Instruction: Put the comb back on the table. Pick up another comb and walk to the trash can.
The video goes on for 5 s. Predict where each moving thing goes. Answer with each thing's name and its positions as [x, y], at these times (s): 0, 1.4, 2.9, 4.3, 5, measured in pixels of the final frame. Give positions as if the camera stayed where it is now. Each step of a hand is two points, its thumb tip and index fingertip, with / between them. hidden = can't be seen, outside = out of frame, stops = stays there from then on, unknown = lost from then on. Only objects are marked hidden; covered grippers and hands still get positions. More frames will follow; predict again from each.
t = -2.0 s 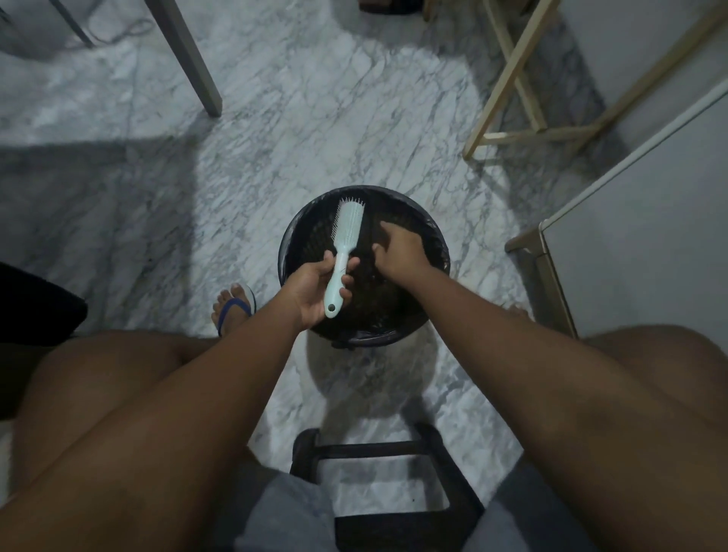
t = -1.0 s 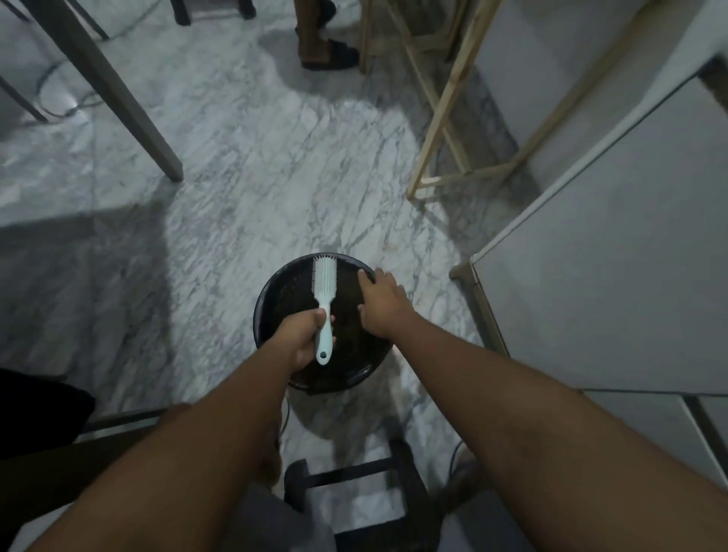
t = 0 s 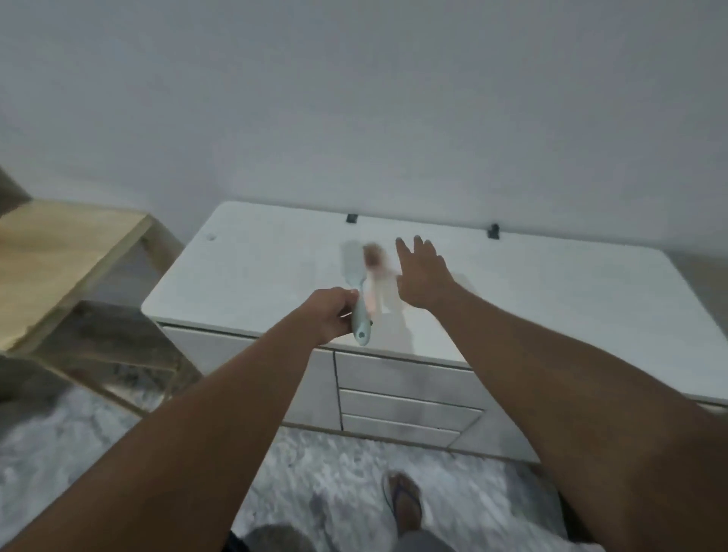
light blue hairbrush: [358, 291] [416, 281] [416, 281] hidden hidden
pink hairbrush: [373, 277] [379, 288] [214, 307] outside outside
left hand: [358, 300]/[361, 300] [396, 245]/[392, 259] [217, 315]/[225, 311] outside outside
right hand: [404, 277]/[403, 240] [440, 275]/[438, 247] [258, 295]/[245, 265] outside outside

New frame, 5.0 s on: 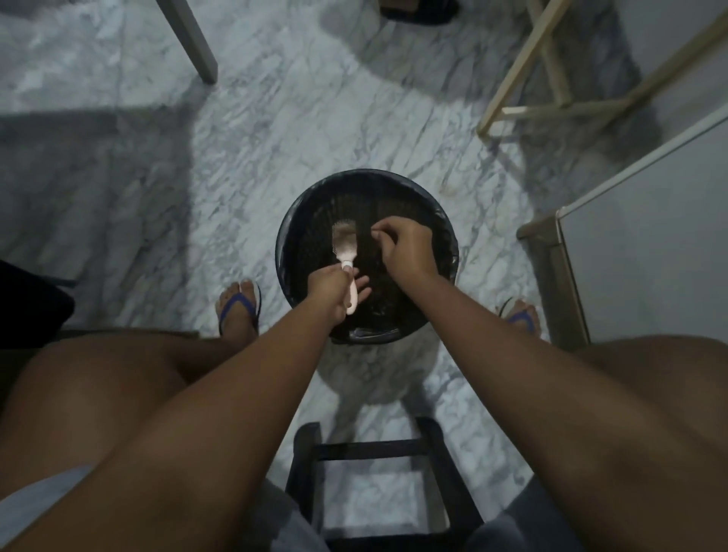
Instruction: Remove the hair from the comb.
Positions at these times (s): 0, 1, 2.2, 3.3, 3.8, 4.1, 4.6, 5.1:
pink hairbrush: [347, 263] [340, 264] [334, 255] [356, 262] [351, 258] [356, 263] [345, 255] [350, 259]
left hand: [354, 272]/[352, 264] [338, 278]/[341, 266] [333, 269]/[336, 259] [352, 279]/[358, 264] [348, 275]/[351, 259] stops
right hand: [380, 231]/[376, 231] [370, 233]/[367, 232] [391, 222]/[385, 222] [379, 202]/[376, 205] [386, 231]/[402, 204] [368, 223]/[374, 215] [421, 207]/[417, 211] [364, 229]/[385, 198]

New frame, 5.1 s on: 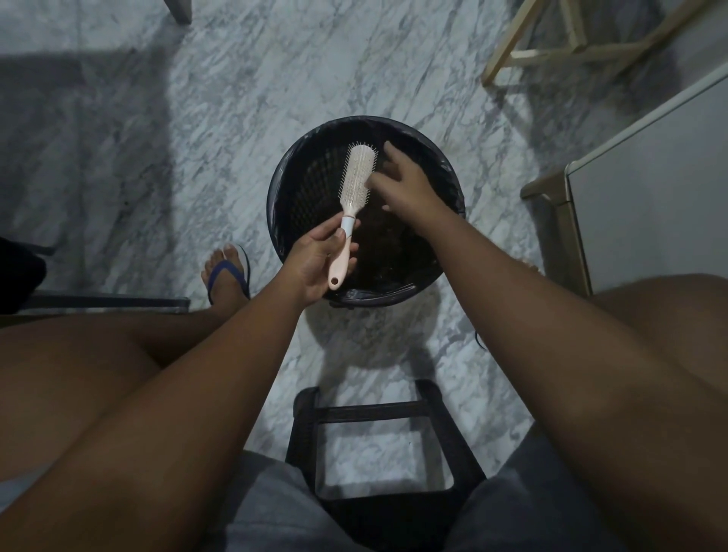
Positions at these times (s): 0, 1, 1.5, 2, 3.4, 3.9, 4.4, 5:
right hand: [365, 181]/[387, 147] [411, 224]/[421, 219] [360, 199]/[364, 180] [378, 144]/[375, 149] [346, 181]/[370, 142] [375, 150]/[375, 158] [342, 185]/[363, 148] [400, 130]/[391, 142]

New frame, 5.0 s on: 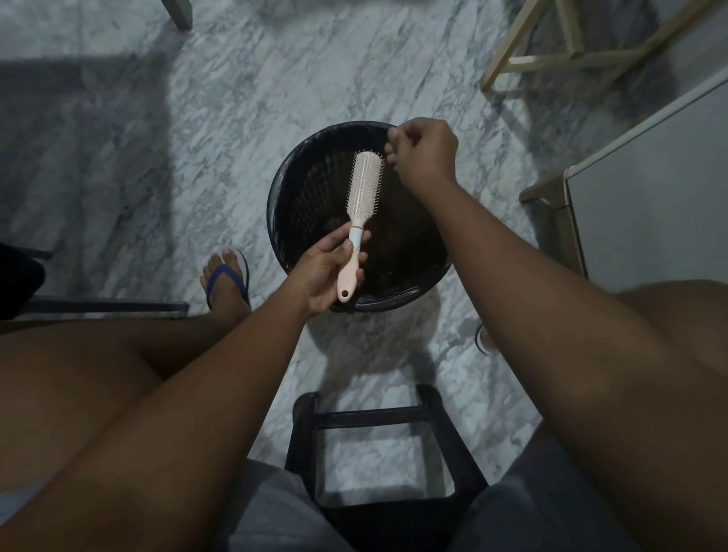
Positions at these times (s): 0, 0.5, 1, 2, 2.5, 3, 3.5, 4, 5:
right hand: [400, 136]/[391, 147] [391, 178]/[391, 192] [379, 168]/[382, 177] [347, 216]/[359, 195] [363, 171]/[366, 180] [383, 181]/[390, 164] [371, 178]/[374, 182] [359, 165]/[379, 158] [359, 191]/[366, 176]

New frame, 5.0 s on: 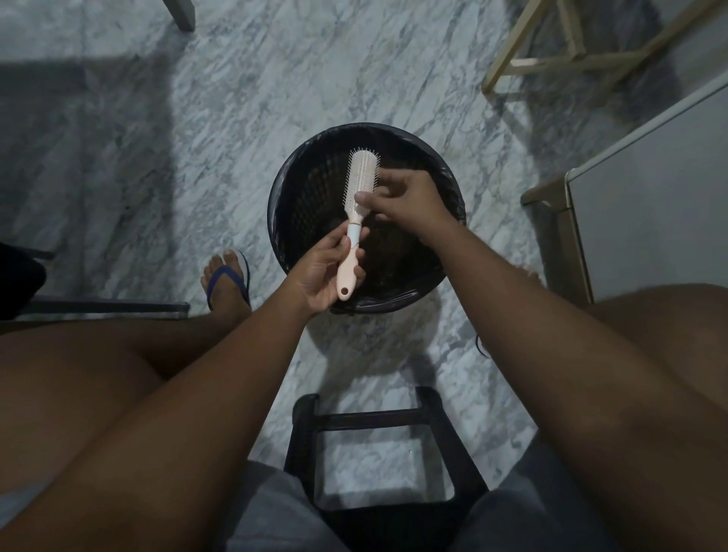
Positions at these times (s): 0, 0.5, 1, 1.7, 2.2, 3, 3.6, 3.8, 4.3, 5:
right hand: [360, 193]/[367, 178] [350, 183]/[365, 167] [364, 164]/[365, 172] [350, 192]/[353, 189] [356, 208]/[372, 180] [375, 183]/[378, 183] [407, 151]/[399, 147] [368, 155]/[378, 148] [397, 136]/[391, 150] [389, 125]/[397, 154]

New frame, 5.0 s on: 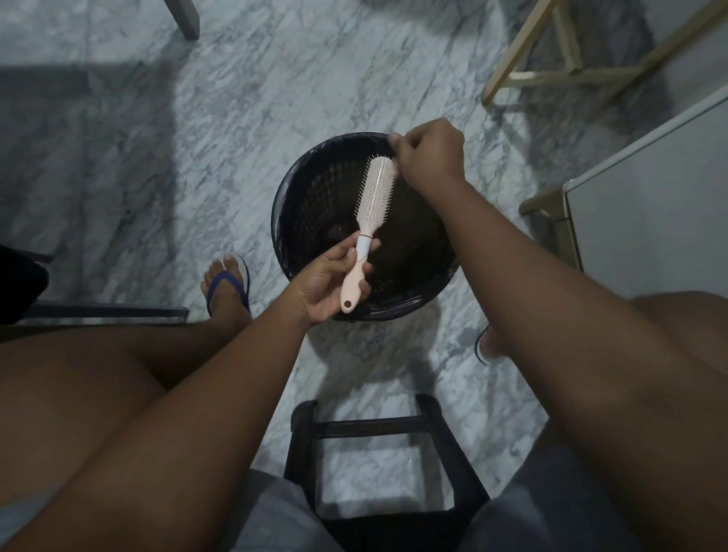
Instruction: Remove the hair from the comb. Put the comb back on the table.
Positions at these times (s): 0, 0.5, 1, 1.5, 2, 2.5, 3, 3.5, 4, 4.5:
pink hairbrush: [365, 234] [360, 237] [351, 231] [354, 234] [342, 226] [339, 234] [357, 247] [389, 180] hidden hidden
left hand: [362, 256]/[371, 236] [358, 257]/[365, 235] [350, 252]/[357, 233] [354, 253]/[358, 233] [344, 246]/[351, 229] [339, 255]/[350, 247] [356, 266]/[362, 257] [386, 202]/[391, 195] unknown
right hand: [394, 135]/[402, 163] [356, 206]/[374, 178] [403, 168]/[397, 172] [365, 208]/[372, 201] [416, 179]/[406, 179] [388, 234]/[391, 176] [395, 253]/[400, 202] [445, 207]/[460, 138] unknown

